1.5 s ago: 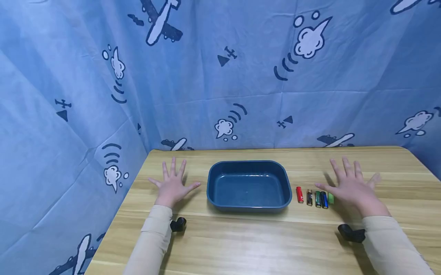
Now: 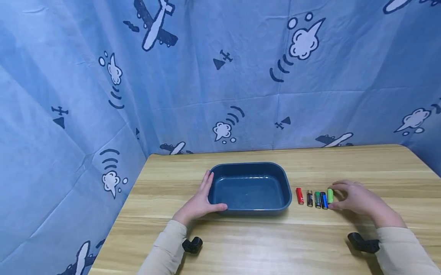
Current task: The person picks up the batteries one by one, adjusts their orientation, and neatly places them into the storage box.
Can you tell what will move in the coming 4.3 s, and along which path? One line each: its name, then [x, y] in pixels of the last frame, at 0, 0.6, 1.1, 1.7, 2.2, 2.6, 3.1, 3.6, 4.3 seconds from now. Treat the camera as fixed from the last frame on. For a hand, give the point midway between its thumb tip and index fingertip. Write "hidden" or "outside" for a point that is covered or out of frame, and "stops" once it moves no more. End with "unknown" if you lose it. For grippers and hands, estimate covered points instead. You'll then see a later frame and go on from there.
light green battery: [330, 196] [329, 177] [317, 170] [305, 164] [293, 158] [291, 158] [286, 158] [277, 157] [265, 157]
right hand: [335, 198] [334, 177] [321, 167] [310, 162] [298, 155] [295, 156] [291, 156] [283, 155] [271, 156]

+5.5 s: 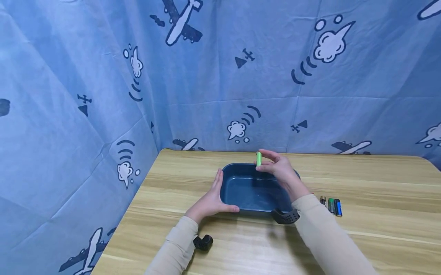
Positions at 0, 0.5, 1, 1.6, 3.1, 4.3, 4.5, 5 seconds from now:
light green battery: [259, 159] [250, 160] [241, 162] [237, 167] [236, 185] [236, 185] stops
right hand: [265, 159] [257, 159] [247, 161] [243, 166] [242, 186] stops

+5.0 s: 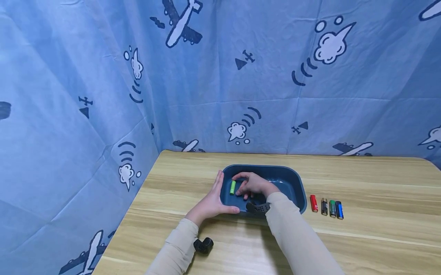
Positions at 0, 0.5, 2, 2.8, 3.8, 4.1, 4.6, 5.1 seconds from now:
blue and black battery: [339, 210] [339, 210] [339, 210] [339, 210] [346, 205] [350, 198] [349, 193] [339, 180]
right hand: [242, 186] [242, 187] [331, 166] [347, 203] [350, 205] [355, 200] [355, 195] [344, 182]

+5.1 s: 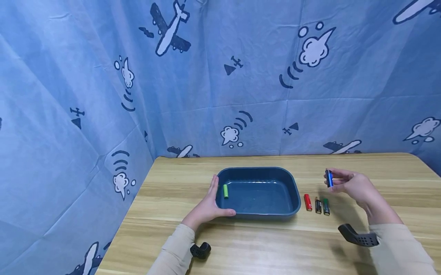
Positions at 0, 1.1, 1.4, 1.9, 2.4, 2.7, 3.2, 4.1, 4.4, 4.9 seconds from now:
blue and black battery: [329, 178] [305, 172] [301, 170] [301, 170] [295, 169] [291, 168] [287, 166] [274, 162] [271, 162] [264, 163]
right hand: [334, 180] [309, 173] [305, 171] [305, 171] [300, 171] [296, 169] [291, 166] [279, 163] [276, 162] [269, 163]

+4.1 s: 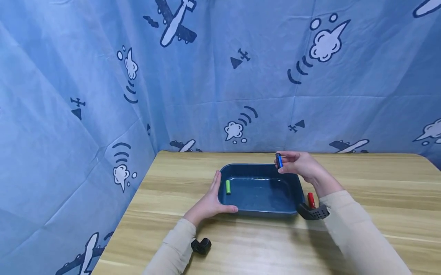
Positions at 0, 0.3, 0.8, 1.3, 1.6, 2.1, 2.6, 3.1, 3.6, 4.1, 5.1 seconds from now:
blue and black battery: [279, 160] [276, 160] [269, 160] [262, 162] [261, 163] [255, 164] [251, 165] [247, 169] [241, 175] [238, 179] [234, 187]
right hand: [284, 161] [281, 160] [274, 161] [269, 162] [267, 163] [262, 164] [257, 166] [254, 169] [248, 175] [244, 180] [240, 188]

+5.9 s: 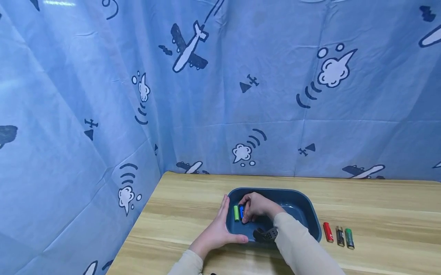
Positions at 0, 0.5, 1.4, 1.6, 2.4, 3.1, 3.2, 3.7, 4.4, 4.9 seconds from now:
dark green and black battery: [349, 238] [349, 238] [349, 238] [349, 238] [349, 238] [349, 238] [349, 238] [352, 236] [358, 216] [346, 203]
right hand: [248, 213] [247, 212] [247, 209] [251, 202] [348, 208] [354, 235] [354, 235] [355, 237] [361, 216] [348, 203]

